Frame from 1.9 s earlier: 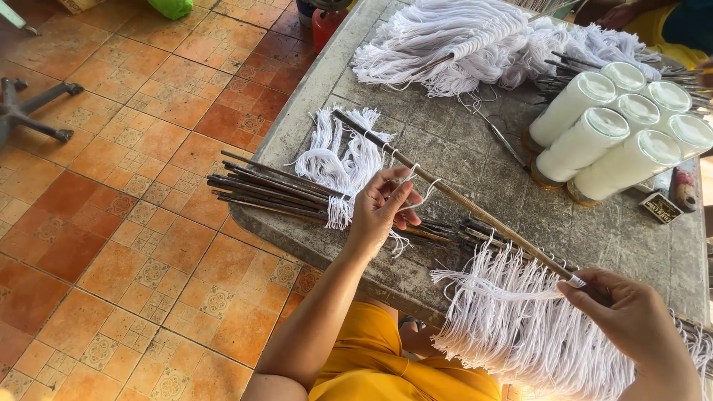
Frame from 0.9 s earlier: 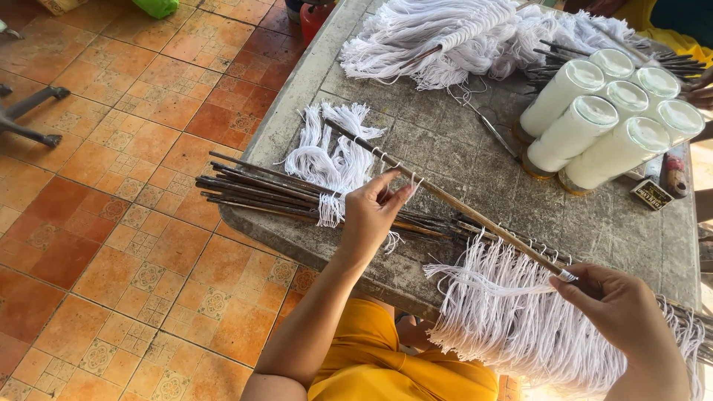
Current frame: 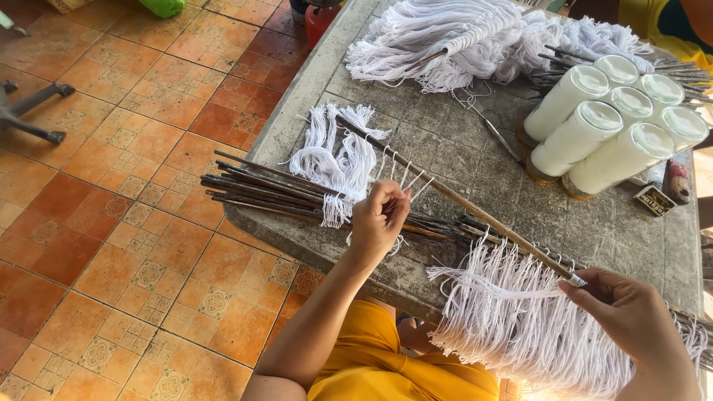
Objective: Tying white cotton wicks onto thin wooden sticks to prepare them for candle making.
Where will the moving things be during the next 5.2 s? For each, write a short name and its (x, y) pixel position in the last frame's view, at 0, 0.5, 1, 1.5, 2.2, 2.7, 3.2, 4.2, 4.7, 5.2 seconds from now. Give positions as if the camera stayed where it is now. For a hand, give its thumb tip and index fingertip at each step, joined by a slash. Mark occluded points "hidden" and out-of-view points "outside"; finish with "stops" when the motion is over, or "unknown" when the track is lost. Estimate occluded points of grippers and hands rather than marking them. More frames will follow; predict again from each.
light brown wooden stick with white wicks: (468, 206) (467, 191) (427, 171) (409, 184) (411, 180) (408, 183) (399, 176) (405, 176) (386, 168) (391, 174)
left hand: (410, 197)/(403, 198) (406, 206)/(415, 191) (436, 337)/(437, 342) (467, 236)/(475, 237) (427, 224)/(430, 212) (412, 208)/(425, 207) (469, 251)/(472, 234) (394, 206)/(398, 201) (478, 249)/(481, 240) (400, 207)/(403, 200)
right hand: (566, 291)/(567, 285) (563, 286)/(563, 275) (543, 268)/(535, 260) (514, 263)/(517, 264) (509, 262)/(508, 262) (506, 261)/(504, 260) (500, 259)/(497, 254) (500, 265)/(503, 253) (491, 258)/(490, 248) (489, 256)/(489, 245)

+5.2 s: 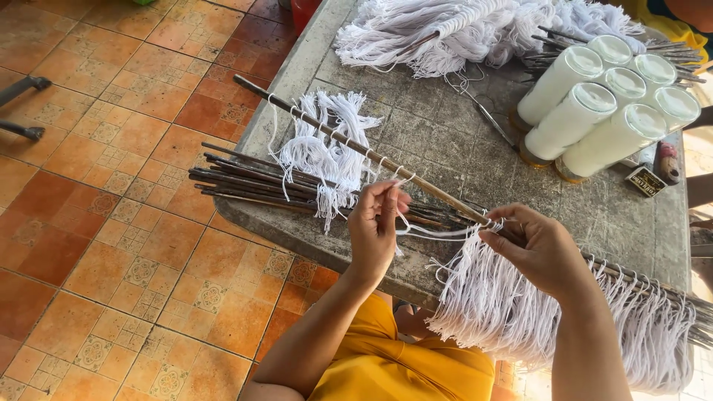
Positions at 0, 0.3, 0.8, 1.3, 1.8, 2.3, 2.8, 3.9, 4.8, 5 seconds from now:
light brown wooden stick with white wicks: (385, 163) (373, 153) (387, 165) (382, 157) (386, 158) (378, 151) (383, 154) (376, 150) (447, 134) (493, 133)
left hand: (396, 196)/(399, 188) (454, 227)/(450, 219) (396, 196)/(401, 191) (456, 228)/(459, 224) (431, 213)/(437, 213) (474, 242)/(472, 238) (437, 219)/(439, 205) (444, 225)/(446, 229) (440, 270)/(434, 284) (417, 300)/(405, 308)
right hand: (486, 242)/(486, 232) (481, 247)/(484, 228) (488, 249)/(482, 228) (492, 255)/(485, 237) (487, 251)/(482, 248) (483, 248)/(481, 241) (487, 247)/(485, 244) (483, 249)/(482, 240) (606, 253)/(589, 244) (655, 243)/(636, 241)

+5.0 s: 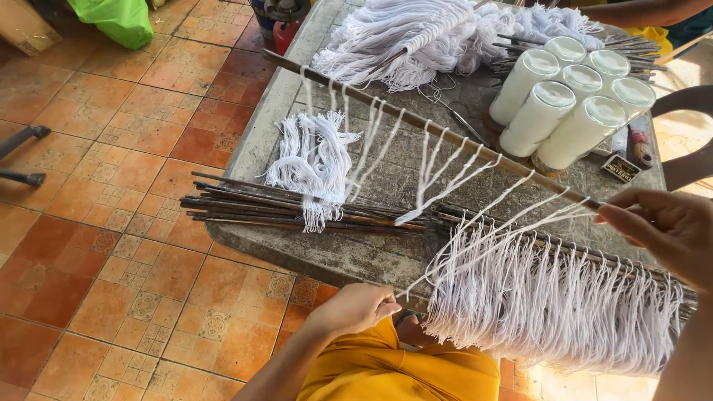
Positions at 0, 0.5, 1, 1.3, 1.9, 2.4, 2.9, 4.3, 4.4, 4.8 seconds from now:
light brown wooden stick with white wicks: (451, 137) (444, 156) (443, 161) (428, 169) (480, 147) (468, 193) (469, 194) (457, 204) (454, 204) (436, 203)
left hand: (400, 302)/(391, 311) (506, 249)/(497, 229) (419, 263)/(419, 241) (457, 246)/(455, 195) (397, 283)/(388, 290) (384, 228)/(380, 186) (383, 217)/(374, 171) (426, 237)/(423, 190) (437, 244)/(435, 195) (473, 261)/(475, 211)
right hand: (607, 223)/(592, 224) (592, 233)/(587, 229) (598, 227)/(588, 228) (577, 232)/(565, 232) (639, 225)/(640, 239) (630, 251)/(624, 253) (621, 251)/(615, 256) (602, 254)/(591, 261) (596, 254)/(585, 259) (579, 249)/(570, 256)

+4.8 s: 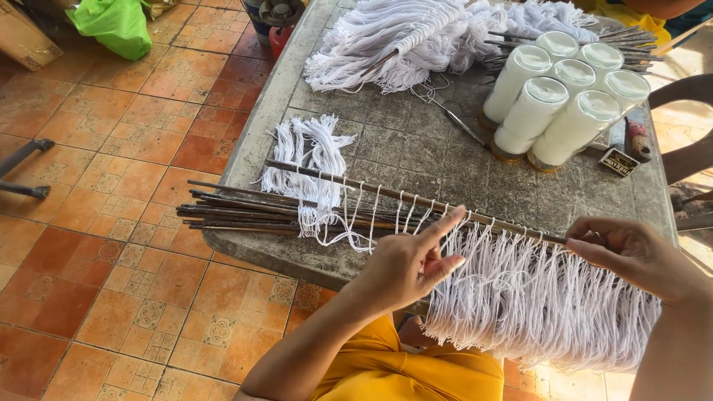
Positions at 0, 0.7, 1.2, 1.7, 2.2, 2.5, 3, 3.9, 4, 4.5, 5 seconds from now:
light brown wooden stick with white wicks: (429, 204) (551, 286) (595, 308) (576, 244) (567, 231) (566, 238) stops
dark wooden stick with white wicks: hidden hidden hidden hidden hidden hidden hidden (297, 143) (298, 150) (361, 146) (357, 152)
left hand: (461, 264)/(461, 213) (487, 273)/(517, 263) (533, 285)/(545, 272) (516, 233)/(526, 228) (530, 228)/(530, 206) (533, 232)/(533, 208) (342, 216)/(342, 204) (303, 215)/(282, 196) (320, 214)/(297, 183) (461, 280)/(469, 253) (478, 254)/(481, 235)
right hand: (571, 248)/(563, 256) outside outside (674, 257)/(693, 245) (578, 240)/(591, 227) (581, 245)/(596, 230) (451, 232)/(452, 221) (406, 206)/(401, 207) (438, 217)/(427, 215) (479, 234)/(481, 226) (484, 246)/(477, 237)

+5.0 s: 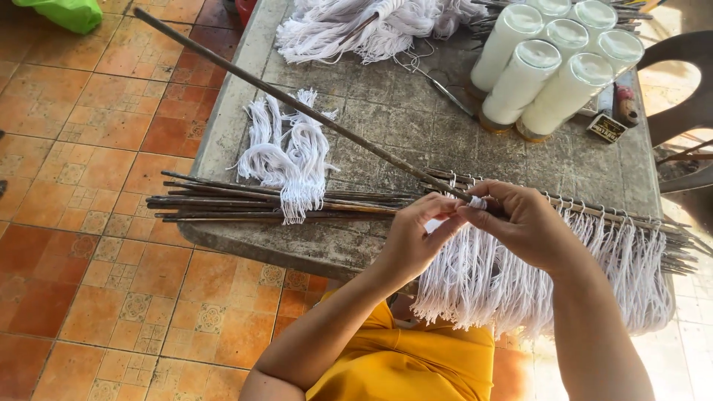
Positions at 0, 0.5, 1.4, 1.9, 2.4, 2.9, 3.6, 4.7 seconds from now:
dark wooden stick with white wicks: (329, 123) (361, 128) (378, 160) (376, 168) (378, 177) (406, 185) (374, 164) (346, 163)
left hand: (462, 226)/(465, 206) (416, 194)/(426, 189) (364, 187)/(377, 198) (355, 198)/(346, 181) (348, 192)/(350, 184) (289, 171)/(285, 144) (353, 205)/(352, 192) (414, 219)/(420, 219)
right hand: (468, 217)/(461, 208) (480, 216)/(477, 206) (491, 233)/(488, 232) (493, 236)/(491, 234) (494, 241)/(492, 237) (528, 251)/(519, 242) (496, 239)/(492, 234) (466, 234)/(463, 232)

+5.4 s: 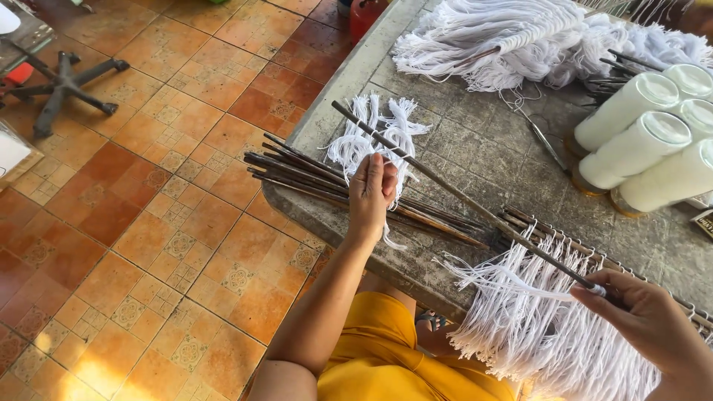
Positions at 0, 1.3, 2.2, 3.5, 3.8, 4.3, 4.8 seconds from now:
dark wooden stick with white wicks: (466, 199) (451, 169) (465, 182) (473, 204) stops
left hand: (379, 161)/(395, 175) (528, 265)/(531, 259) (441, 191)/(443, 201) (426, 182)/(425, 179) (425, 181)/(430, 182) (427, 184)/(430, 167) (422, 188)/(420, 170)
right hand: (580, 302)/(572, 297) (558, 281)/(555, 276) (565, 291)/(559, 283) (578, 307)/(572, 300) (578, 307)/(573, 300) (580, 306)/(574, 298) (585, 307)/(580, 287)

